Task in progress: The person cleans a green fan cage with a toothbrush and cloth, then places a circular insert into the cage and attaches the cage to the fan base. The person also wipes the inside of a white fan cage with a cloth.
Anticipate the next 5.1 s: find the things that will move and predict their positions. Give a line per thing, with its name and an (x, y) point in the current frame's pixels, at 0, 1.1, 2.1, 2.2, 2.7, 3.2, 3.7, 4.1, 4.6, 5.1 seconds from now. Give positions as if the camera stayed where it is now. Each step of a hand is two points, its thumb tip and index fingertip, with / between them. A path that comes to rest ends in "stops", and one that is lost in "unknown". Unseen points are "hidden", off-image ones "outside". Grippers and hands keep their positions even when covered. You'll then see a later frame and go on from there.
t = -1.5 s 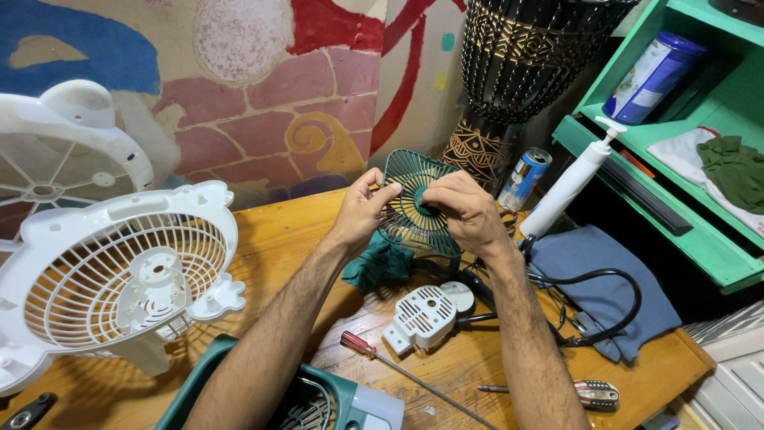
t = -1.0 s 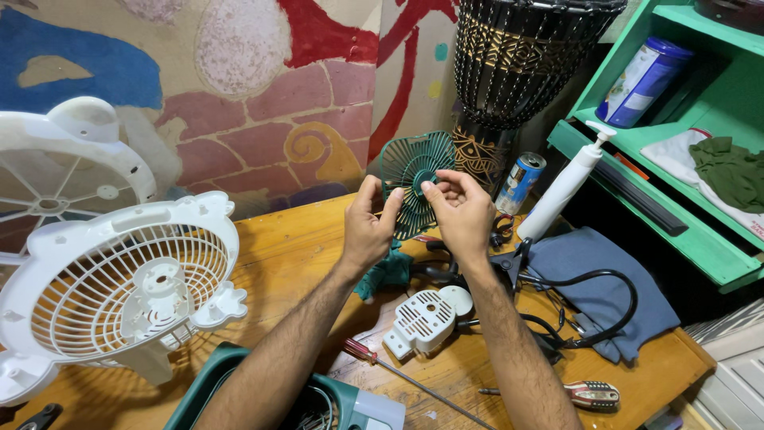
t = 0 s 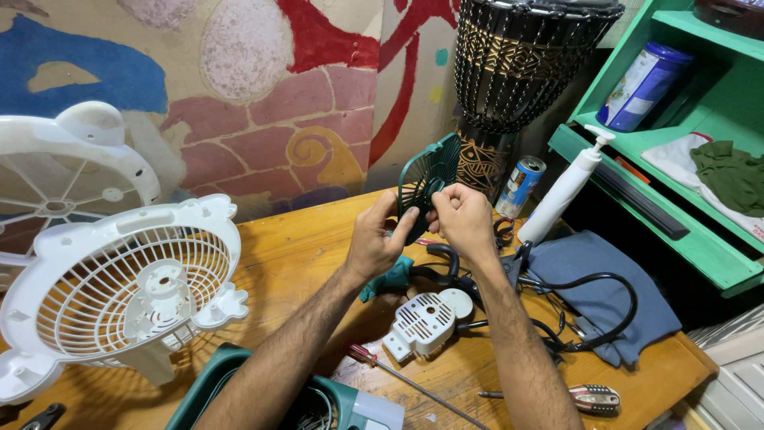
green square fan cage: (429, 188) (424, 188) (414, 186) (413, 185) (414, 186) (414, 184) (413, 177) (407, 177) (411, 183) (403, 178)
green circular insert: (437, 190) (435, 190) (424, 184) (423, 182) (423, 184) (423, 182) (420, 187) (416, 188) (421, 195) (432, 195)
left hand: (413, 211)/(410, 202) (413, 207)/(404, 208) (408, 207)/(401, 206) (406, 205)/(399, 206) (408, 203)/(399, 207) (407, 209)/(404, 203) (407, 206)/(406, 187) (404, 205)/(399, 189) (404, 199)/(408, 188) (395, 194)/(401, 186)
right hand: (436, 194)/(435, 207) (441, 193)/(440, 201) (424, 198)/(425, 180) (423, 195)/(426, 177) (425, 201)/(424, 185) (421, 199)/(427, 179) (416, 199)/(430, 177) (424, 189)/(427, 181) (425, 189)/(429, 188) (444, 184)/(437, 190)

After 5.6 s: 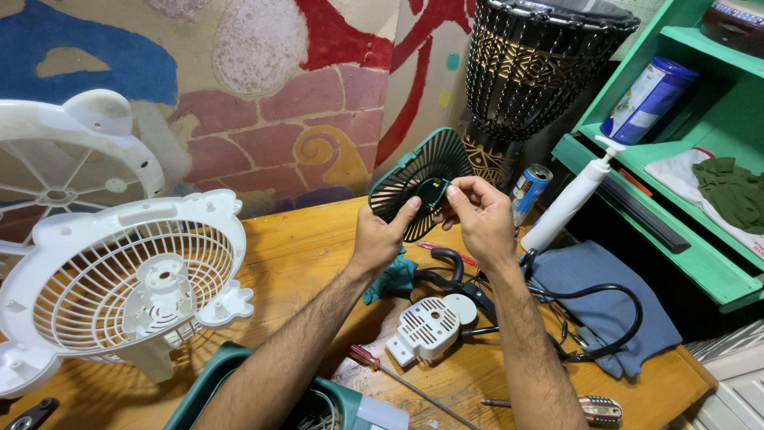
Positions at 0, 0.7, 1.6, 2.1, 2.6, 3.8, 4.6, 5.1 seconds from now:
left hand: (416, 200)/(419, 188) (419, 207)/(420, 199) (423, 216)/(432, 210) (423, 217)/(434, 217) (418, 213)/(427, 216) (418, 211)/(425, 213) (423, 212)/(428, 207) (421, 209)/(420, 186)
right hand: (452, 189)/(446, 191) (451, 190)/(447, 191) (452, 193)/(447, 195) (444, 194)/(443, 195) stops

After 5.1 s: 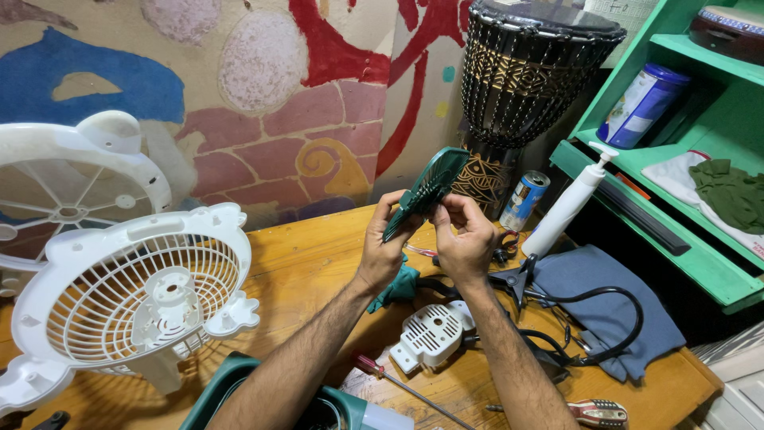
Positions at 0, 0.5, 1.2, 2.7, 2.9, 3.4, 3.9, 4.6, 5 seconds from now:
green square fan cage: (426, 193) (428, 198) (427, 195) (439, 198) (439, 198) (422, 198) (423, 217) (419, 221) (422, 225)
green circular insert: (434, 203) (435, 204) (435, 202) (447, 202) (447, 205) (428, 200) (426, 222) stops
left hand: (417, 220)/(416, 198) (419, 222)/(420, 198) (420, 219)/(420, 207) (426, 230)/(429, 204) (426, 228)/(429, 214) (407, 218)/(411, 204) (409, 228)/(406, 203) (421, 236)/(396, 194) (417, 233)/(405, 206)
right hand: (437, 204)/(440, 198) (437, 207)/(439, 196) (437, 207)/(441, 198) (453, 205)/(452, 214) (447, 209)/(447, 219) (441, 202)/(437, 217) (439, 218)/(436, 200) (438, 213)/(434, 205) (437, 219)/(434, 212)

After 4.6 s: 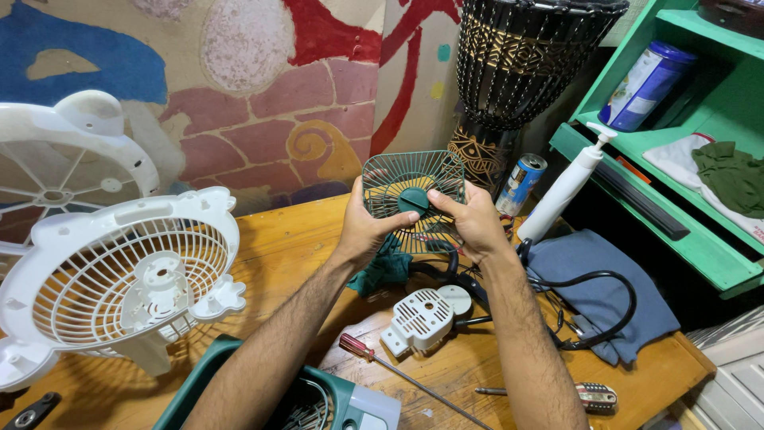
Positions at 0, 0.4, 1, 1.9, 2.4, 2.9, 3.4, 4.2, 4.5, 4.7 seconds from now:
left hand: (415, 216)/(390, 174) (411, 213)/(399, 186) (402, 198)/(400, 189) (406, 201)/(414, 204) (401, 199)/(411, 199) (403, 197)/(411, 198) (402, 203)/(407, 200) (394, 194)/(402, 195) stops
right hand: (432, 193)/(429, 185) (431, 199)/(429, 192) (463, 210)/(444, 176) (444, 194)/(438, 198) (439, 193)/(431, 193) (437, 191)/(432, 188) (435, 198)/(429, 194) stops

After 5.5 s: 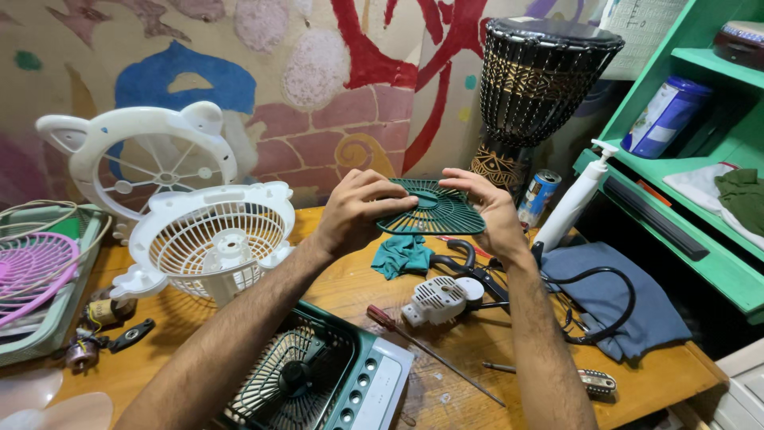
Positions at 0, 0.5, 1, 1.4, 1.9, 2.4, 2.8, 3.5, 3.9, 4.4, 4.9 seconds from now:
green square fan cage: (427, 205) (364, 321) (332, 361) (323, 357) (310, 341) (298, 339) (254, 264) (245, 257) (252, 258) (251, 255) (239, 254)
green circular insert: (423, 199) (359, 314) (336, 356) (325, 354) (313, 338) (303, 340) (259, 267) (241, 268) (254, 264) (254, 261) (232, 266)
left hand: (396, 214)/(414, 200) (331, 344)/(355, 340) (317, 403)/(335, 406) (293, 394)/(320, 397) (251, 382)/(268, 379) (237, 316)/(268, 295) (232, 279)/(251, 288) (235, 284)/(244, 268) (251, 294)/(262, 282) (247, 287)/(267, 280) (234, 284)/(244, 268)
right hand: (442, 221)/(441, 183) (396, 333)/(402, 254) (355, 347)/(368, 274) (350, 335)/(361, 274) (353, 293)/(344, 274) (311, 286)/(305, 281) (290, 255)/(306, 233) (249, 276)/(250, 264) (250, 261)/(270, 265) (255, 248)/(271, 260) (236, 281)/(243, 256)

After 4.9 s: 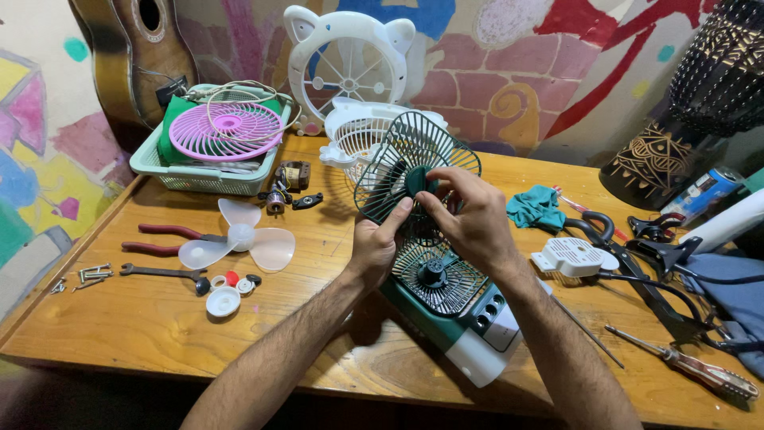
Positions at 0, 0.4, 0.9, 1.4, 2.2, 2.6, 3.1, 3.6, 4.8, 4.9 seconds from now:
green square fan cage: (417, 178) (422, 184) (421, 183) (420, 186) (409, 186) (401, 186) (399, 191) (400, 198) (399, 208) (400, 201)
green circular insert: (420, 183) (428, 189) (427, 189) (431, 192) (420, 191) (410, 191) (406, 194) (409, 198) (407, 208) (408, 201)
left hand: (406, 203)/(416, 192) (411, 209)/(421, 201) (413, 207)/(420, 201) (415, 210)/(422, 206) (404, 202)/(403, 190) (396, 199)/(396, 191) (391, 195)/(396, 194) (390, 194)/(396, 196) (395, 207)/(397, 203) (395, 204)/(398, 199)
right hand: (421, 197)/(432, 176) (429, 193)/(437, 188) (430, 196)/(438, 185) (429, 197)/(437, 199) (423, 184)/(424, 202) (410, 202)/(422, 205) (419, 210)/(410, 195) (434, 198)/(428, 189) (428, 224)/(413, 213) (428, 220)/(417, 205)

